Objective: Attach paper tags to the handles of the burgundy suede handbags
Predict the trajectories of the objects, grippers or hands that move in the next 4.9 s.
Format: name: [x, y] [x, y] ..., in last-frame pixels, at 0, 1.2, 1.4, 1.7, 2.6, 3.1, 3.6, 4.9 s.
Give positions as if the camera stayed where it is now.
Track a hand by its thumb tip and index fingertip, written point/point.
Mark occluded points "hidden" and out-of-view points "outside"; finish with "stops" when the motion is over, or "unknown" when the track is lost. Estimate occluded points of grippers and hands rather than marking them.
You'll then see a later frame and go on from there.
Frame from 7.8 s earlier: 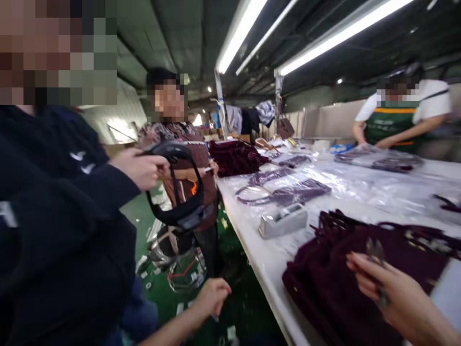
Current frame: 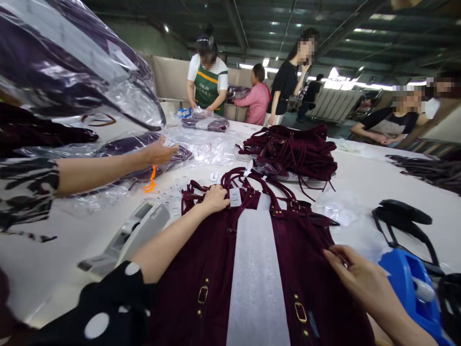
metal thread snips: [341, 259] [256, 208] [226, 220] [229, 222] [233, 216] [236, 216] [236, 218] [235, 209]
burgundy suede handbag with white wrap: [256, 274] [247, 262] stops
small white printed tag in plastic: [215, 177] [215, 177] [215, 177] [215, 177] [227, 234] [223, 233] [223, 235] [222, 215]
grey-white paper hang tag: [235, 197] [229, 207] [212, 230] [208, 237] stops
left hand: [228, 200]/[226, 197] [221, 209]/[224, 214] [209, 243]/[209, 245] [209, 190]/[209, 191] [221, 232]/[224, 238] [219, 206]/[218, 210] [217, 206]/[217, 209] [213, 210]/[211, 211]
right hand: [325, 255]/[328, 255] [249, 211]/[249, 214] [226, 218]/[223, 216] [227, 222]/[223, 223] [223, 222]/[226, 225] [223, 229]/[228, 227] [223, 228]/[227, 227] [226, 218]/[227, 218]

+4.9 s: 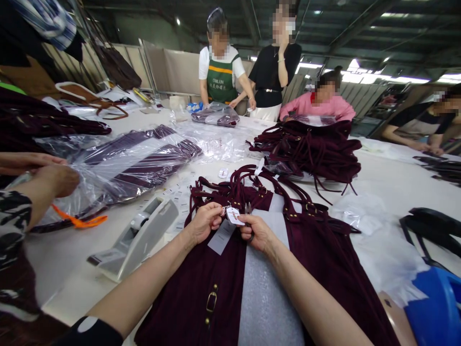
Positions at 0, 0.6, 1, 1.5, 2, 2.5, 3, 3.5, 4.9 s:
metal thread snips: [249, 210] [246, 207] [242, 214] [243, 207] [236, 213] [238, 214] [256, 211] [247, 211] [270, 223]
small white printed tag in plastic: [234, 215] [231, 217] [230, 217] [229, 215] [224, 213] [227, 214] [224, 217] [205, 231] [234, 252]
left hand: [226, 210]/[223, 211] [226, 229]/[227, 221] [230, 230]/[224, 223] [227, 230]/[224, 222] [225, 225]/[228, 217] [223, 215]/[222, 213] [219, 220]/[217, 215] [200, 234]/[200, 229] [244, 233]/[237, 225]
right hand: [239, 219]/[239, 219] [235, 219]/[240, 216] [232, 222]/[235, 222] [229, 219]/[234, 219] [224, 214]/[226, 219] [224, 222]/[229, 224] [240, 215]/[243, 212] [236, 216]/[237, 219] [250, 237]/[250, 228]

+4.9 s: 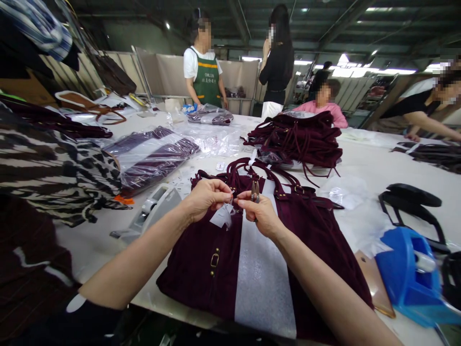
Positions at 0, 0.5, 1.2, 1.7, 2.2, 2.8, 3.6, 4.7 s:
metal thread snips: [255, 191] [246, 202] [322, 226] [387, 200] [347, 186] [374, 165] [416, 250] [355, 235]
small white printed tag in plastic: [228, 213] [232, 233] [299, 266] [361, 214] [334, 196] [353, 180] [416, 280] hidden
left hand: [234, 198]/[230, 195] [237, 191]/[234, 182] [290, 199]/[283, 191] [339, 196]/[332, 187] [329, 223]/[328, 225] [339, 180]/[337, 185] [384, 299]/[361, 287] [270, 204]/[270, 201]
right hand: [240, 202]/[241, 198] [229, 218]/[231, 214] [311, 238]/[302, 238] [361, 201]/[365, 204] [337, 186]/[338, 190] [355, 171]/[360, 174] [405, 261]/[410, 263] [346, 242]/[341, 247]

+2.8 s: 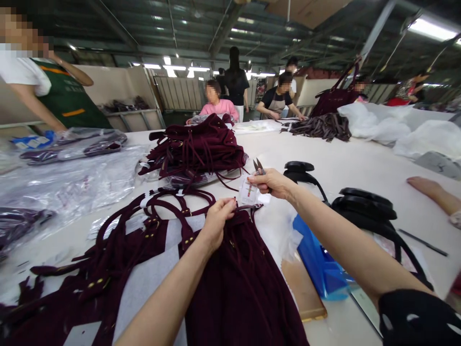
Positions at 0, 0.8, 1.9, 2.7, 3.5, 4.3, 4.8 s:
metal thread snips: [259, 169] [317, 253] [251, 332] [82, 322] [63, 337] [46, 336] [31, 341]
small white printed tag in plastic: [249, 193] [330, 295] hidden [294, 306] stops
grey-white paper hang tag: [81, 335] [81, 335] [81, 335] [81, 335] outside outside outside
left hand: [234, 202]/[238, 204] [318, 334]/[298, 323] outside/[122, 328] [68, 314]/[65, 304] [37, 327]/[42, 321] outside/[23, 342] outside
right hand: [247, 181]/[254, 181] [315, 274]/[318, 272] outside [73, 340]/outside [66, 316]/outside [47, 314]/outside [27, 336]/outside

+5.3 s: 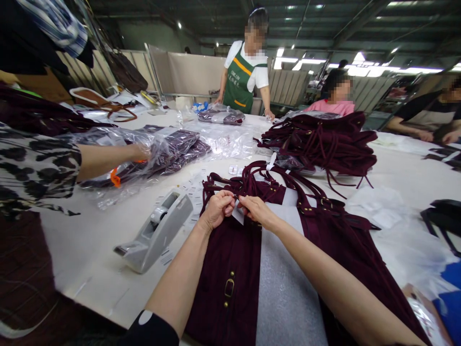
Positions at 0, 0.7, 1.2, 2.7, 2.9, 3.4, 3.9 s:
metal thread snips: hidden hidden hidden [266, 181] [260, 191] [249, 222] [233, 196]
grey-white paper hang tag: [238, 212] [243, 215] [237, 213] [185, 229] [191, 223] stops
thin tag string: hidden hidden [241, 199] [240, 201] [233, 219] [207, 282] hidden
left hand: [234, 198]/[233, 196] [237, 204]/[242, 198] [233, 202]/[235, 198] [180, 237]/[177, 233] [190, 236]/[187, 229] [186, 316]/[189, 316] [136, 314]/[136, 317]

